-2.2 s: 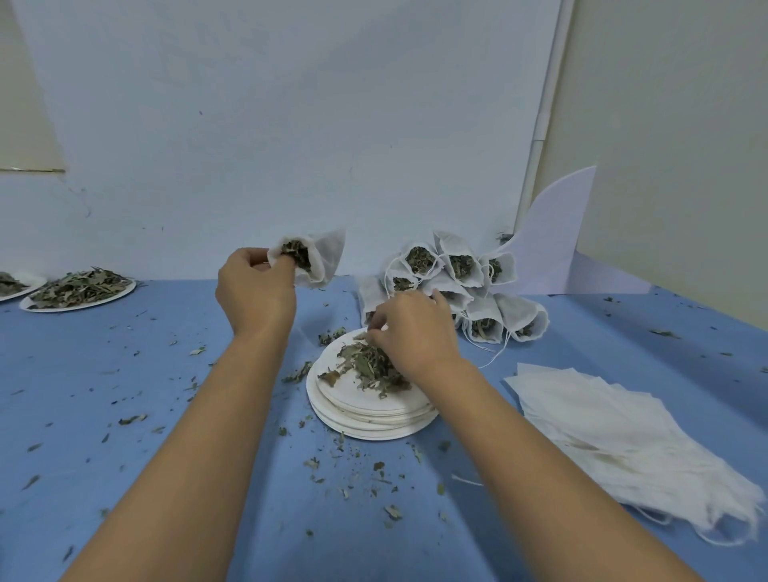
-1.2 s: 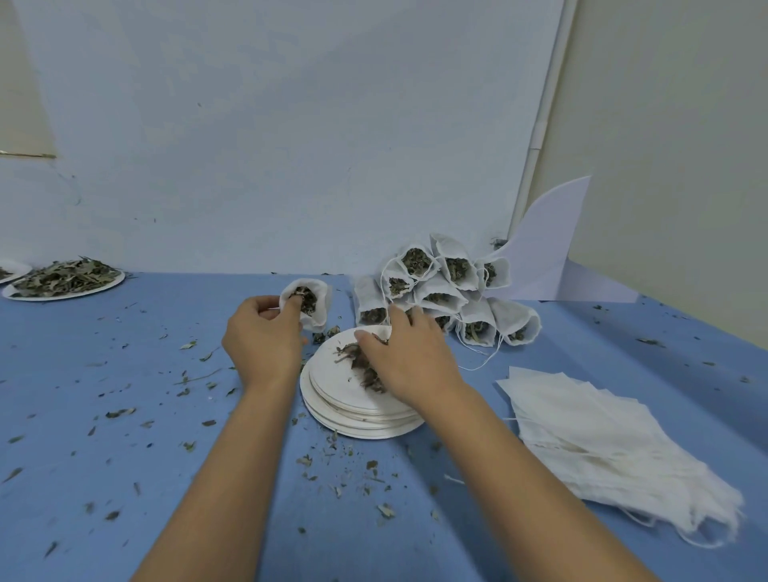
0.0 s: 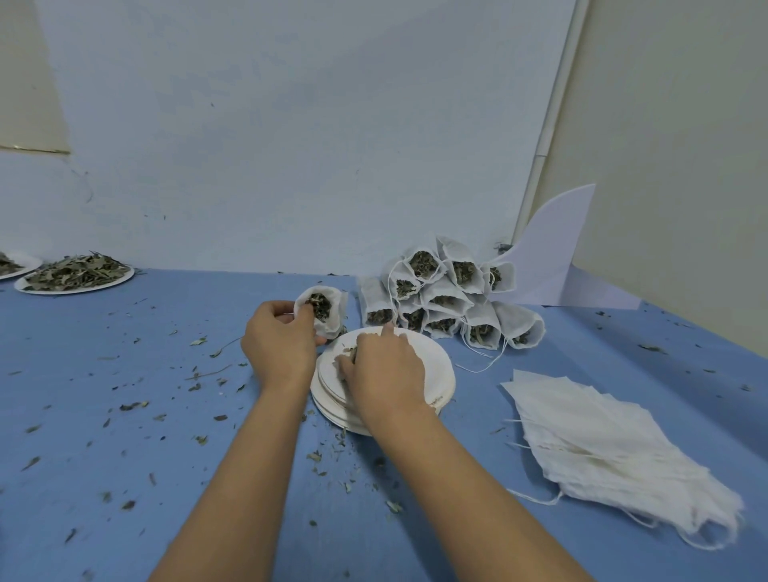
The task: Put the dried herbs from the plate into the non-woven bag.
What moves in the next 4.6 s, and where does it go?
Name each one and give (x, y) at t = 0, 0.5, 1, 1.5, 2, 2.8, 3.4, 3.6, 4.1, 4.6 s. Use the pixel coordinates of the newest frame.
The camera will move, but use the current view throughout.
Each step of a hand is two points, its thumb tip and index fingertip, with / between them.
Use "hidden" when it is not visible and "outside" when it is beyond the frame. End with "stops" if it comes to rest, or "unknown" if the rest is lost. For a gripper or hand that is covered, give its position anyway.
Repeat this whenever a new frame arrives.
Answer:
white non-woven drawstring bag: (322, 310) (335, 308) (344, 310) (379, 308) (383, 313) (372, 310) (377, 312) stops
bunch of dried herbs: (352, 355) (360, 358) (414, 321) (410, 342) (431, 341) (401, 328) (402, 328) (396, 318) (395, 339) (380, 366)
left hand: (298, 300)/(296, 304) (315, 301)/(313, 303) (325, 294)/(326, 294) (380, 308)/(381, 303) (424, 354)/(412, 322) (391, 316)/(363, 310) (377, 314)/(360, 311) (345, 314)/(352, 308) (355, 321)/(351, 315) (386, 331)/(376, 281)
right hand: (344, 351)/(361, 350) (387, 366)/(374, 369) (395, 311)/(400, 297) (383, 325)/(388, 318) (399, 323)/(397, 312) (416, 300)/(405, 293) (402, 304)/(396, 310) (395, 306)/(388, 316) (397, 315)/(392, 319) (393, 318)/(389, 323)

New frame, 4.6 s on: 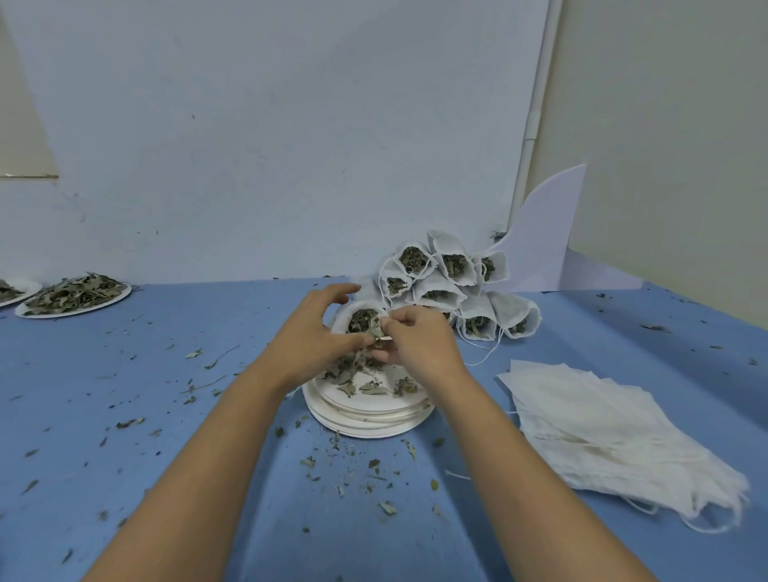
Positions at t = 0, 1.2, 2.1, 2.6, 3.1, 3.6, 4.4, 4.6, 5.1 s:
white non-woven drawstring bag: (361, 317) (354, 320) (330, 306) (319, 304) (306, 301) (290, 300) (271, 301) (301, 312) (307, 324)
bunch of dried herbs: (355, 364) (355, 364) (355, 364) (338, 365) (325, 367) (341, 383) (349, 376) stops
left hand: (374, 332)/(362, 282) (342, 317)/(343, 309) (325, 299)/(313, 296) (304, 300)/(301, 294) (289, 297)/(286, 289) (271, 295)/(265, 286) (247, 292)/(246, 288) (279, 311)/(280, 313) (279, 333)/(283, 338)
right hand: (381, 318)/(376, 323) (371, 326)/(367, 330) (350, 419)/(342, 420) (333, 406)/(317, 408) (315, 373)/(314, 339) (339, 348)/(333, 356) (351, 379)/(361, 313) (357, 351)/(380, 305) (396, 326)/(392, 327)

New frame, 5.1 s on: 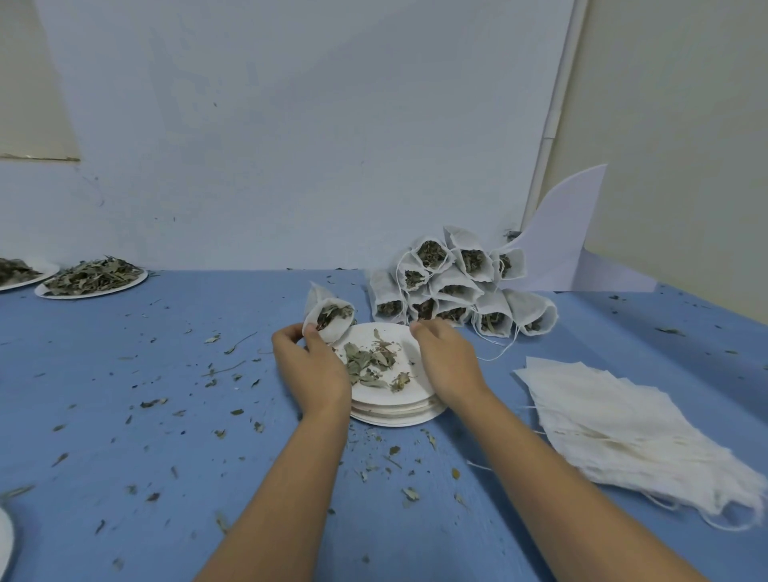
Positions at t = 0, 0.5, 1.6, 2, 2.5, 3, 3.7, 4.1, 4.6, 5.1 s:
white non-woven drawstring bag: (328, 313) (317, 310) (333, 312) (344, 309) (363, 297) (364, 301) (368, 304) (363, 310) (353, 301) (337, 302)
bunch of dried herbs: (373, 362) (366, 351) (371, 360) (369, 349) (397, 337) (410, 334) (379, 307) hidden hidden hidden
left hand: (301, 321)/(304, 325) (289, 320)/(294, 324) (304, 314)/(308, 319) (325, 303)/(327, 305) (376, 313)/(380, 305) (409, 342)/(400, 325) (371, 306)/(357, 310) (348, 311)/(339, 321) (334, 303)/(330, 320) (324, 301)/(317, 319)
right hand: (416, 318)/(410, 319) (337, 365)/(342, 327) (378, 363)/(365, 348) (383, 340)/(368, 338) (386, 318)/(383, 311) (407, 332)/(401, 336) (398, 306)/(402, 293) (390, 313)/(387, 318) (408, 331)/(414, 328) (402, 342)/(403, 344)

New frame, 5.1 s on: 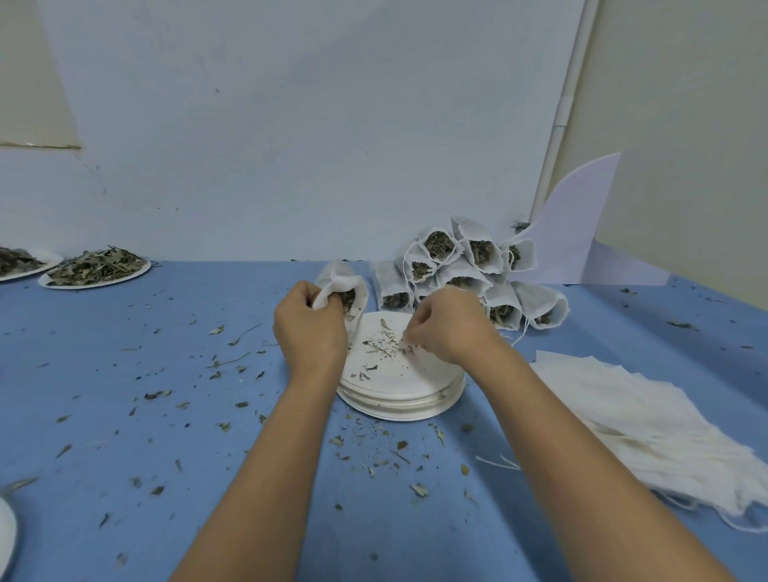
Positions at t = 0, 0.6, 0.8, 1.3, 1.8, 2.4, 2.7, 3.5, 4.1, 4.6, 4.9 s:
white non-woven drawstring bag: (343, 293) (333, 292) (334, 293) (335, 294) (358, 298) (382, 292) (373, 290) (350, 298) (372, 301) (380, 291) (373, 292)
left hand: (330, 293)/(323, 311) (320, 292)/(312, 310) (320, 292)/(314, 308) (322, 295)/(316, 311) (349, 292)/(335, 305) (388, 315)/(392, 304) (390, 304)/(382, 294) (335, 309)/(334, 309) (361, 295)/(365, 279) (352, 290)/(361, 277) (331, 311)/(335, 308)
right hand: (410, 335)/(410, 337) (383, 344)/(375, 347) (389, 345)/(368, 335) (376, 369)/(358, 368) (397, 363)/(379, 354) (397, 306)/(403, 293) (395, 291)/(385, 282) (365, 304)/(368, 306) (383, 306)/(390, 294) (408, 295)/(384, 285) (395, 316)/(368, 283)

